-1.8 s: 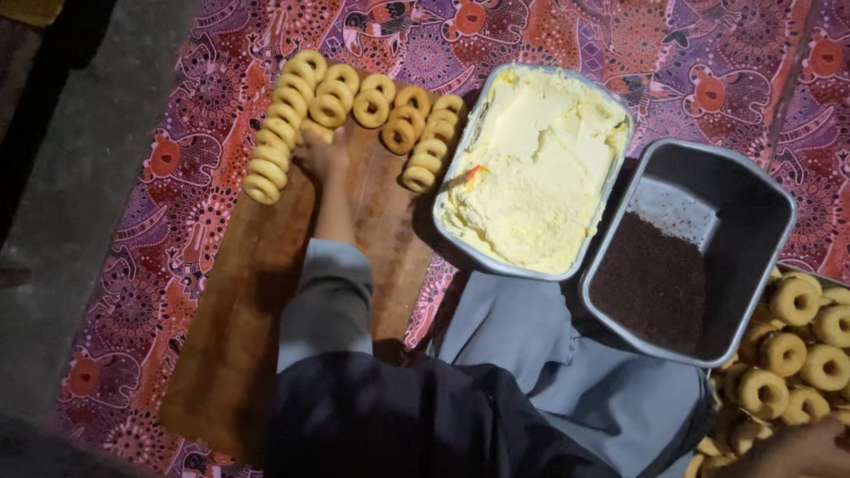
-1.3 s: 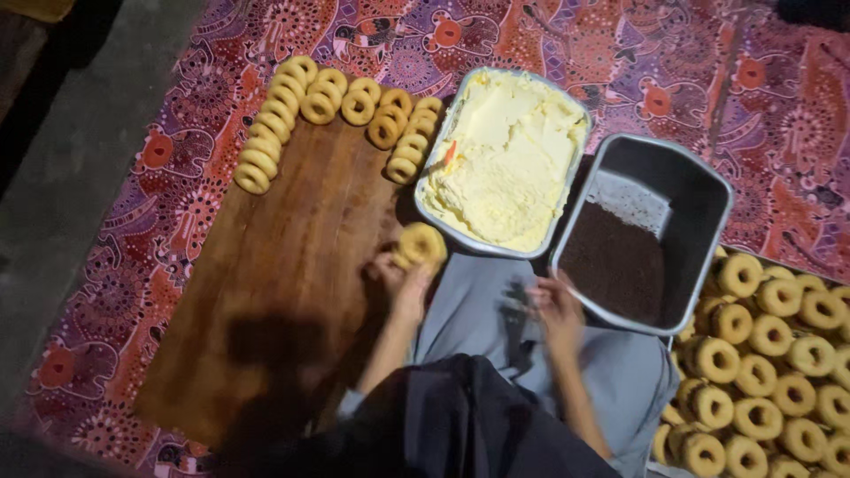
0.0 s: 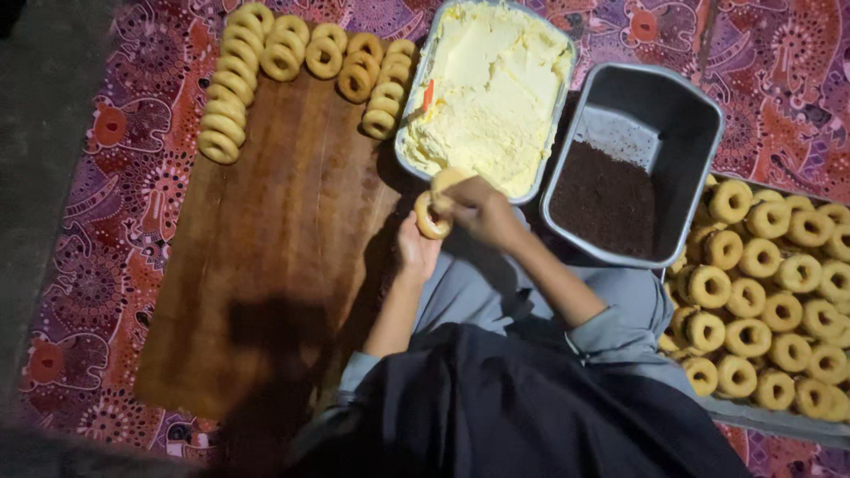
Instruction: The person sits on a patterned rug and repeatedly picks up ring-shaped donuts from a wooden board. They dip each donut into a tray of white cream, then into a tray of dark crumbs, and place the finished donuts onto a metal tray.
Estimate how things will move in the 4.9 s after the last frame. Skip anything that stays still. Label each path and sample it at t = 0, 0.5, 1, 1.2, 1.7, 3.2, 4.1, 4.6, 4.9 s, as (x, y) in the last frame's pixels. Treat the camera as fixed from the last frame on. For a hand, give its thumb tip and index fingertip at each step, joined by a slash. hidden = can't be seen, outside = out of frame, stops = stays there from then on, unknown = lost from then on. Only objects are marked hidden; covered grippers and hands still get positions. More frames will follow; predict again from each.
golden ring donut: (452, 186) (494, 201) (613, 214) (634, 207) (614, 205) hidden hidden hidden hidden
golden ring donut: (432, 216) (456, 213) (593, 188) (587, 188) (631, 190) hidden hidden hidden hidden
golden ring donut: hidden hidden hidden hidden hidden hidden (348, 217) (425, 237) (455, 156)
golden ring donut: hidden hidden hidden hidden hidden hidden (342, 237) (411, 244) (406, 215)
left hand: (412, 211)/(431, 200) (439, 217)/(450, 203) (588, 199)/(582, 193) (583, 191)/(584, 188) (596, 191)/(613, 184) (271, 211)/(243, 221) (331, 238)/(323, 214) (398, 228)/(399, 225) (380, 206)/(403, 202)
right hand: (453, 212)/(450, 197) (494, 226)/(493, 209) (615, 214)/(620, 204) (657, 211)/(645, 199) (658, 200)/(686, 181) (824, 259)/outside (478, 230)/(480, 208) (432, 264)/(430, 242) (452, 176)/(447, 161)

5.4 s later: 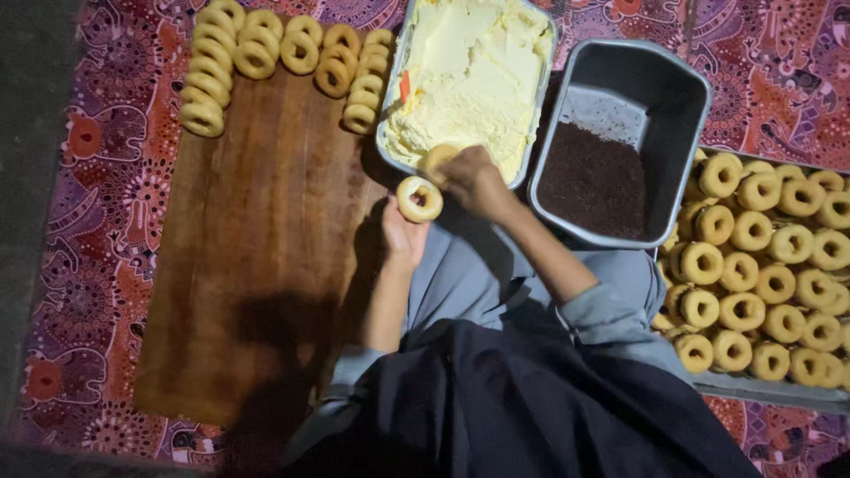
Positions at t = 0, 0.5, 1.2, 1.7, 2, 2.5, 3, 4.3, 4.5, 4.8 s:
golden ring donut: (441, 163) (463, 195) (626, 188) (611, 187) hidden hidden hidden hidden hidden hidden
golden ring donut: (420, 199) (421, 199) (572, 177) (628, 170) (751, 233) (842, 284) outside hidden hidden hidden
golden ring donut: hidden hidden hidden hidden hidden hidden hidden (419, 196) (470, 101) (470, 93)
golden ring donut: hidden hidden hidden hidden hidden hidden hidden (391, 231) (391, 220) (351, 189)
left hand: (390, 193)/(413, 179) (400, 195)/(424, 182) (568, 182)/(565, 179) (593, 168)/(608, 162) (617, 195)/(625, 161) (456, 213)/(458, 203) (334, 148)/(289, 139) (368, 211)/(392, 210) (360, 210)/(388, 207) (317, 192)/(344, 183)
right hand: (446, 187)/(441, 167) (468, 224)/(459, 207) (646, 192)/(636, 183) (653, 178)/(683, 157) (726, 262)/(754, 241) outside/(848, 285) outside (426, 220)/(417, 207) (464, 127)/(457, 114) (466, 115)/(466, 96)

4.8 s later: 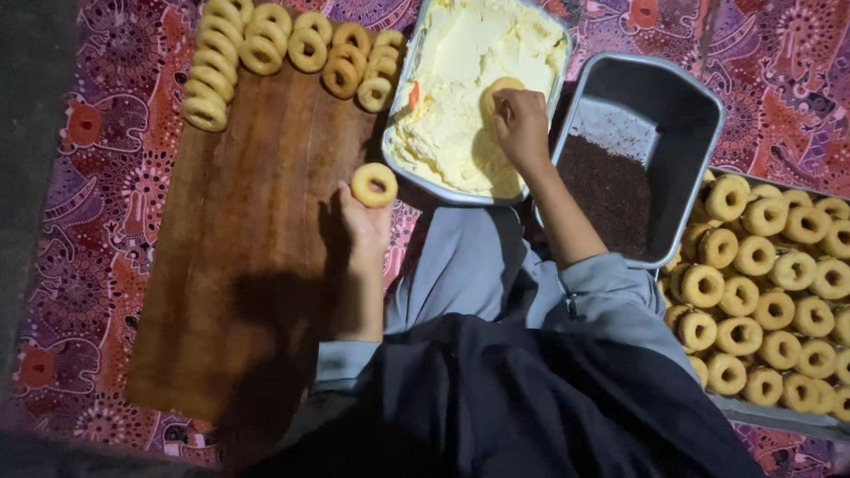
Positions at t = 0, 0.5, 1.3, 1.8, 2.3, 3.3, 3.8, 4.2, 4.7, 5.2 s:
golden ring donut: (503, 98) (510, 91) (515, 95) (438, 158) (457, 142) (628, 197) (612, 197) (763, 286) hidden hidden
golden ring donut: (373, 186) (397, 205) (383, 258) (421, 180) (441, 172) (578, 165) (626, 184) (790, 293) (849, 333) hidden
left hand: (340, 186)/(367, 180) (399, 217)/(396, 204) (371, 253)/(376, 247) (398, 172)/(421, 156) (425, 165)/(444, 152) (579, 163)/(574, 159) (595, 186)/(610, 179) (579, 199)/(578, 177) (401, 205)/(398, 195) (436, 205)/(406, 190)
right hand: (498, 120)/(499, 101) (505, 109)/(507, 93) (512, 112)/(518, 97) (460, 175)/(453, 153) (464, 169)/(458, 149) (649, 197)/(647, 189) (655, 192)/(675, 176) (790, 310)/(795, 303) outside (726, 157)/(768, 131)

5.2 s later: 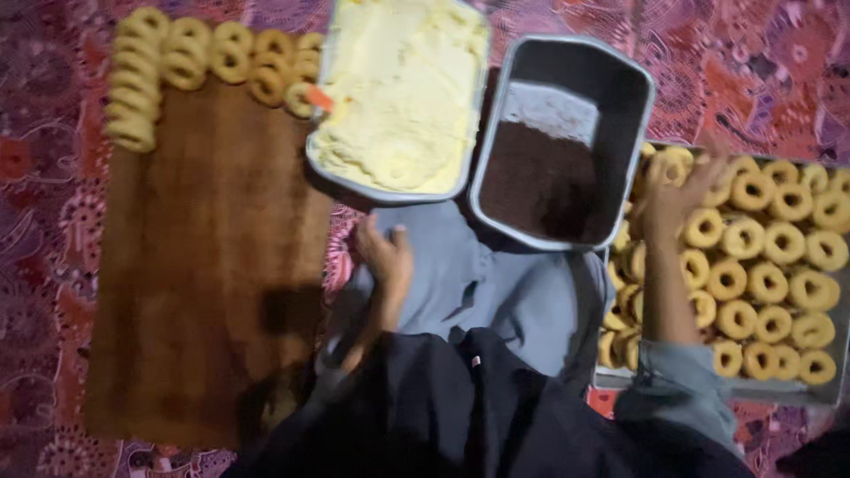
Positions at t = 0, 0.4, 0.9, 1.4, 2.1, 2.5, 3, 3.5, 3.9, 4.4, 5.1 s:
orange-handled spatula: (320, 98) (368, 102) (418, 105) (414, 157) (418, 189) (386, 179) (461, 115) (463, 130) (445, 150) (434, 156) (370, 149)
left hand: (390, 225)/(358, 212) (394, 224)/(341, 202) (398, 224)/(347, 204) (395, 223)/(342, 201) (395, 220)/(343, 199) stops
right hand: (665, 168)/(700, 142) (339, 128)/(350, 110) (471, 100)/(464, 100) (461, 165)/(463, 158) (447, 191)/(450, 191) (403, 186)/(408, 197) (478, 163)/(468, 138) (467, 165)/(468, 147) (459, 178)/(445, 153) (446, 189)/(437, 165) (384, 151)/(373, 133)

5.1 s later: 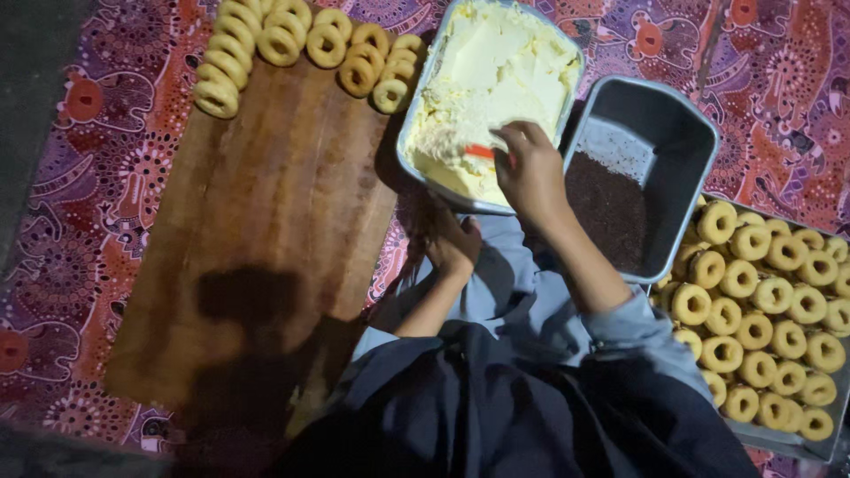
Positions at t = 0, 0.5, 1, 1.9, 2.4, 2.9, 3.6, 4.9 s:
orange-handled spatula: (478, 151) hidden hidden hidden hidden (418, 105) stops
long row of ring donuts: (228, 56) (228, 56) outside (292, 201) (288, 221) (285, 240) stops
bunch of pale ring donuts: (305, 35) (305, 35) (305, 35) (305, 35) (305, 20) (315, 169) (258, 187) (258, 187)
bunch of browned and pale donuts: (380, 68) (380, 68) (380, 68) (380, 68) (380, 68) (380, 68) (344, 165) (329, 168)
left hand: (473, 220)/(426, 190) (346, 160)/(305, 148) (267, 9)/outside (315, 160)/(296, 136) (346, 43)/(329, 19) (342, 86)/(334, 66) (377, 169)/(369, 154) (388, 189)/(413, 181)
right hand: (499, 156)/(492, 136) (399, 101)/(383, 67) (392, 110)/(381, 70) (398, 103)/(387, 76) (405, 113)/(393, 79) (459, 150)/(484, 117) (564, 275)/(586, 258) (459, 167)/(459, 153)

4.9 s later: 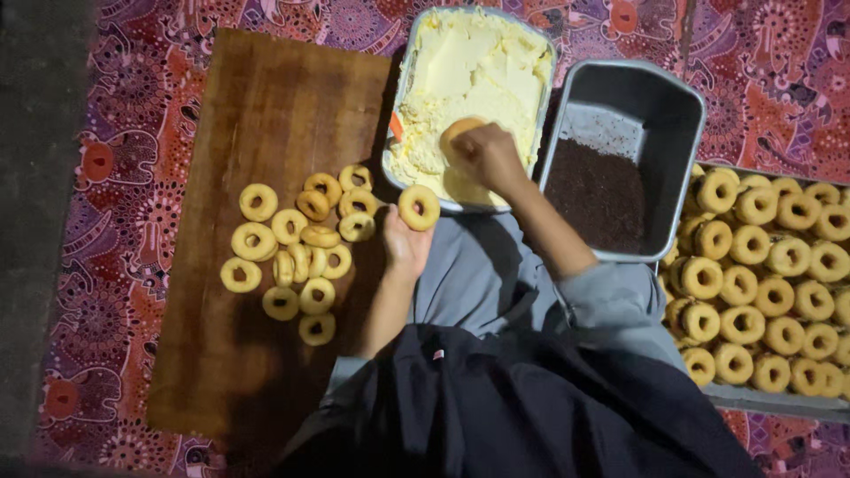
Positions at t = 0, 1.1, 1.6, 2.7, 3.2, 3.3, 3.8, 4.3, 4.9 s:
browned ring donut: (464, 137) (486, 193) (619, 199) (799, 310) hidden hidden hidden hidden hidden
golden ring donut: (418, 207) (484, 217) (633, 185) outside outside outside (848, 361) outside outside
golden ring donut: (356, 227) (356, 227) (356, 227) (356, 227) (356, 227) (356, 227) (356, 227) (375, 218) (502, 286)
golden ring donut: (357, 203) (357, 203) (357, 203) (357, 203) (357, 203) (357, 203) (357, 203) (361, 205) (469, 305)
left hand: (392, 205)/(416, 192) (455, 206)/(467, 191) (587, 202)/(583, 191) (554, 192)/(553, 181) (448, 227)/(447, 215) (432, 237)/(430, 225) (345, 258)/(333, 247) (380, 221)/(347, 202) (455, 306)/(456, 286)
right hand: (454, 172)/(452, 159) (501, 211)/(497, 192) (628, 203)/(626, 194) (817, 329)/(821, 321) outside outside (826, 341)/(846, 348) (590, 281)/(596, 272) (511, 298)/(510, 286)

